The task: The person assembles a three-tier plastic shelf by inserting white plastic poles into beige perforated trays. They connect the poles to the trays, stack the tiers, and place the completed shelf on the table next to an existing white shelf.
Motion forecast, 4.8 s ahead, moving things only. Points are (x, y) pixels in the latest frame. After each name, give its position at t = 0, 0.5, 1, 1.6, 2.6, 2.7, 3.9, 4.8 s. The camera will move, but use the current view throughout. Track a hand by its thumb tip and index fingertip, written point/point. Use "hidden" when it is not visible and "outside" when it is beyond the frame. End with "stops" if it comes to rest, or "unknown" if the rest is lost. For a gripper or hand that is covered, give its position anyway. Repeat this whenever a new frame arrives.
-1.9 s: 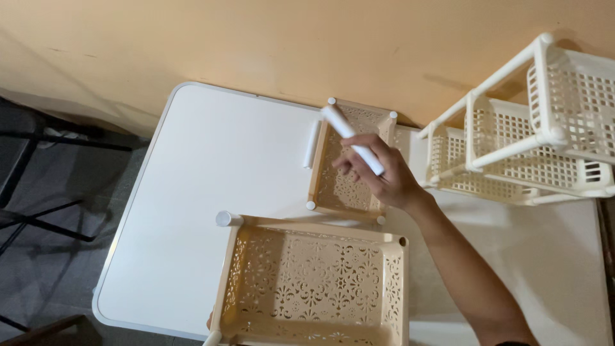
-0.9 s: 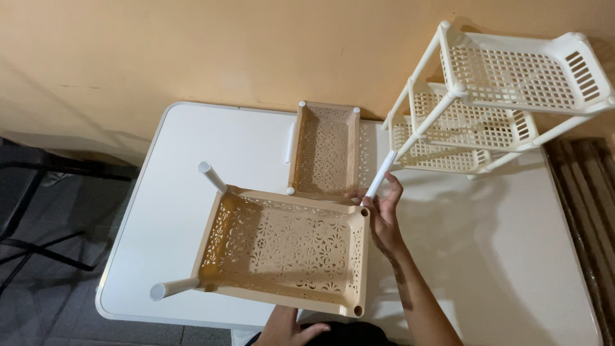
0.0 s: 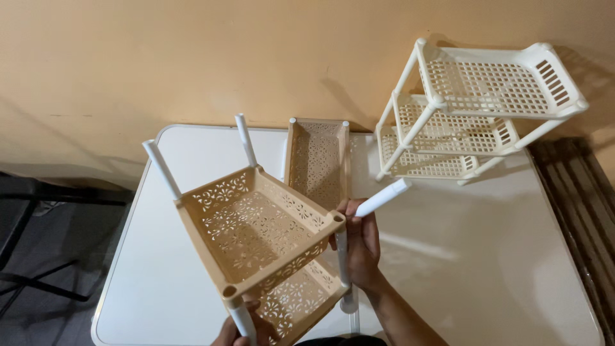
beige tiered shelf assembly with white legs: (269, 252) (267, 237) (272, 293) (274, 308) (276, 306) (275, 306) (274, 313) (271, 306)
white plastic pole: (381, 198) (417, 303) (415, 219) (375, 225) (369, 236) (368, 234) (366, 260) (354, 247)
left hand: (243, 339)/(253, 305) (254, 312)/(182, 263) (288, 267)/(266, 210) (334, 275)/(309, 234) (336, 270)/(312, 231) (334, 268)/(312, 231) (319, 267)/(310, 260) (317, 259)/(290, 260)
right hand: (357, 218)/(346, 217) (366, 284)/(360, 277) (427, 223)/(419, 209) (389, 230)/(379, 206) (376, 248)/(370, 226) (376, 256)/(373, 226) (377, 265)/(365, 252) (357, 251)/(356, 241)

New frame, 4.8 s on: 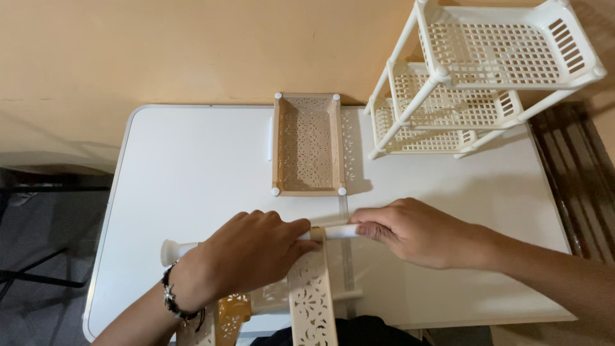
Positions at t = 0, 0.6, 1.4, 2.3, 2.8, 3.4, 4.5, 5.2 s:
beige tiered shelf assembly with white legs: (267, 298) (258, 283) (213, 245) (213, 240) (234, 237) (292, 237) stops
white plastic pole: (354, 231) (336, 215) (309, 170) (309, 160) (315, 148) (377, 153) stops
white plastic pole: (269, 138) (269, 138) hidden (265, 142) (377, 128) (430, 224) (408, 229) (407, 230)
left hand: (315, 247)/(286, 248) (299, 227)/(279, 230) (249, 313)/(229, 286) (259, 300)/(238, 277) (281, 283)/(263, 260) (339, 257)/(313, 237) (339, 254)/(309, 236) (342, 252)/(311, 236)
right hand: (357, 235)/(355, 224) (337, 222)/(350, 217) (268, 112)/(271, 134) (264, 151)/(265, 144) (380, 130)/(371, 126) (432, 236)/(430, 216) (406, 237)/(402, 218) (406, 235)/(396, 213)

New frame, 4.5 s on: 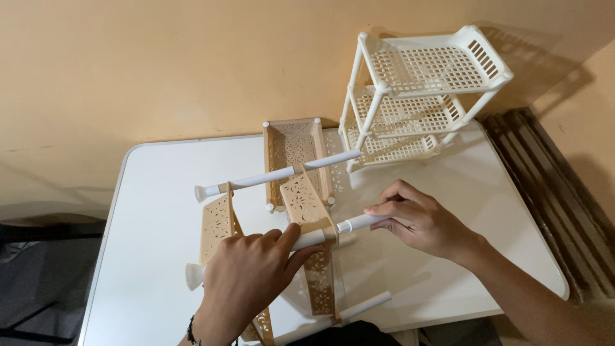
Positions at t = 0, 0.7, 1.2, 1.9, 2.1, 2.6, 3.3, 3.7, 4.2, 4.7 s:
beige tiered shelf assembly with white legs: (269, 240) (268, 239) (269, 237) (266, 242) (271, 250) (280, 248) (300, 259) (303, 233) (308, 249) (307, 251)
white plastic pole: (332, 160) (332, 159) (333, 158) (333, 163) (339, 167) (350, 156) (335, 138) (239, 139) (224, 199) (221, 201)
white plastic pole: (370, 221) (368, 220) (369, 219) (363, 219) (363, 217) (368, 217) (327, 201) (222, 244) (224, 310) (225, 312)
left hand: (313, 250)/(286, 239) (314, 247)/(287, 238) (311, 247)/(288, 235) (307, 243)/(283, 230) (306, 246)/(283, 234) (303, 243)/(276, 229) (261, 245)/(243, 232) (225, 265)/(225, 265) (244, 307)/(249, 289) (227, 199)/(233, 202)
right hand: (374, 231)/(366, 213) (373, 229)/(359, 208) (372, 233)/(373, 211) (365, 226)/(359, 212) (368, 229)/(367, 209) (364, 222)/(365, 202) (522, 166)/(477, 164) (389, 236)/(372, 222) (380, 248)/(371, 230) (357, 182)/(350, 185)

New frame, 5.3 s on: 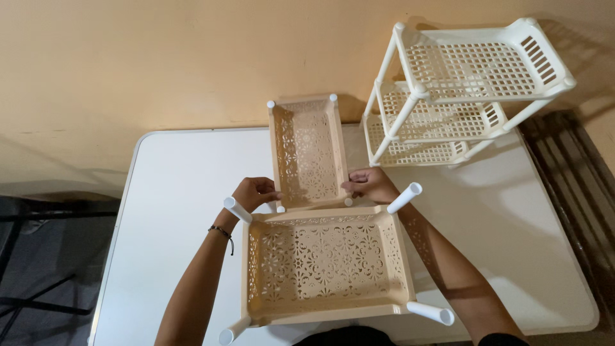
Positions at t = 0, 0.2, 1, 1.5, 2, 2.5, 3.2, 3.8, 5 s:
beige tiered shelf assembly with white legs: (325, 265) (325, 265) (325, 265) (325, 265) (325, 265) (325, 265) (325, 265) (330, 253) (371, 250)
white plastic pole: (238, 210) (238, 210) (238, 210) (238, 210) (238, 210) (238, 210) (238, 210) (242, 198) (290, 151)
white plastic pole: (234, 330) (234, 330) (234, 330) (234, 330) (234, 330) (234, 330) (234, 330) (243, 317) (351, 246)
beige perforated tray with white corner caps: (309, 154) (307, 135) (317, 98) (372, 150) (453, 239) (359, 282) hidden (597, 320) (535, 299)
left hand: (280, 197)/(275, 192) (274, 181)/(269, 178) (257, 145)/(248, 137) (232, 105)/(251, 108) (190, 191)/(246, 117) (198, 187)/(230, 207) (226, 246)/(264, 235) (247, 316)/(256, 312) (352, 259)/(361, 253)
right hand: (343, 185)/(345, 189) (346, 173)/(347, 176) (386, 135)/(386, 136) (448, 157)/(409, 117) (499, 129)/(456, 110) (444, 110)/(449, 87) (352, 246)/(318, 237) (454, 211)/(419, 200) (446, 213)/(422, 196)

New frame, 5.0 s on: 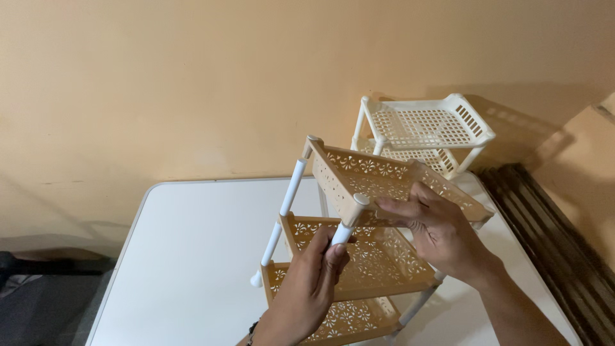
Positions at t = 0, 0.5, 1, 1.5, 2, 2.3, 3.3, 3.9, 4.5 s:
beige tiered shelf assembly with white legs: (356, 264) (363, 262) (363, 260) (368, 260) (361, 263) (363, 266) (290, 275) (259, 265) (279, 259)
white plastic pole: (292, 187) (297, 187) (300, 186) (304, 185) (294, 189) (300, 190) (238, 207) (299, 219) (329, 259)
white plastic pole: (338, 240) (344, 235) (344, 238) (348, 237) (332, 249) (329, 247) (316, 315) (330, 311) (335, 318)
beige perforated tray with white corner caps: (394, 187) (390, 189) (393, 189) (398, 189) (388, 193) (394, 198) (333, 213) (338, 239) (342, 250)
left hand: (339, 246)/(345, 247) (341, 241)/(346, 249) (340, 244)/(344, 248) (344, 244)/(352, 256) (346, 207)/(321, 254) (334, 205)/(339, 244) (225, 212)/(241, 233) (298, 233)/(280, 230) (331, 273)/(311, 266)
right hand: (404, 224)/(382, 204) (385, 243)/(385, 201) (372, 235)/(354, 211) (373, 242)/(357, 216) (359, 239)/(371, 230) (356, 241)/(360, 223) (347, 273)/(363, 268) (376, 291)/(360, 258) (370, 272)/(370, 251)

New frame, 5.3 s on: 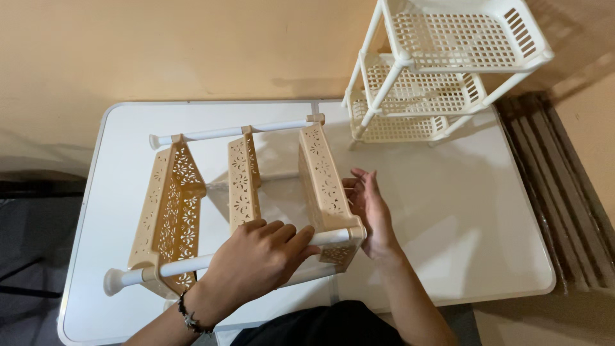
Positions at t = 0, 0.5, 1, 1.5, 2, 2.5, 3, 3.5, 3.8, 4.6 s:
beige tiered shelf assembly with white legs: (245, 207) (243, 206) (265, 210) (263, 208) (279, 221) (260, 234) (266, 216) (242, 205) stops
white plastic pole: (317, 238) (320, 255) (331, 262) (325, 261) (342, 279) (332, 295) (340, 290) (329, 277) (329, 274) (327, 270)
white plastic pole: (309, 275) (322, 268) hidden hidden hidden hidden hidden hidden hidden hidden
beige perforated tray with white corner caps: (327, 192) (321, 192) (331, 191) (323, 190) (341, 203) (335, 214) (354, 206) (350, 176) (346, 176) (342, 172)
left hand: (314, 251)/(300, 237) (316, 267)/(307, 241) (137, 258)/(147, 220) (163, 250)/(176, 220) (159, 239)/(163, 217) (191, 216)/(139, 172) (167, 232)/(120, 190) (347, 224)/(324, 178) (340, 206)/(334, 179) (330, 216)/(337, 182)
right hand: (376, 173)/(349, 171) (331, 204)/(323, 191) (345, 213)/(338, 197) (346, 218)/(340, 195) (352, 223)/(350, 208) (353, 246)/(352, 218) (370, 181)/(380, 153) (367, 202)/(387, 177) (371, 199)/(381, 181) (365, 201)/(378, 200)

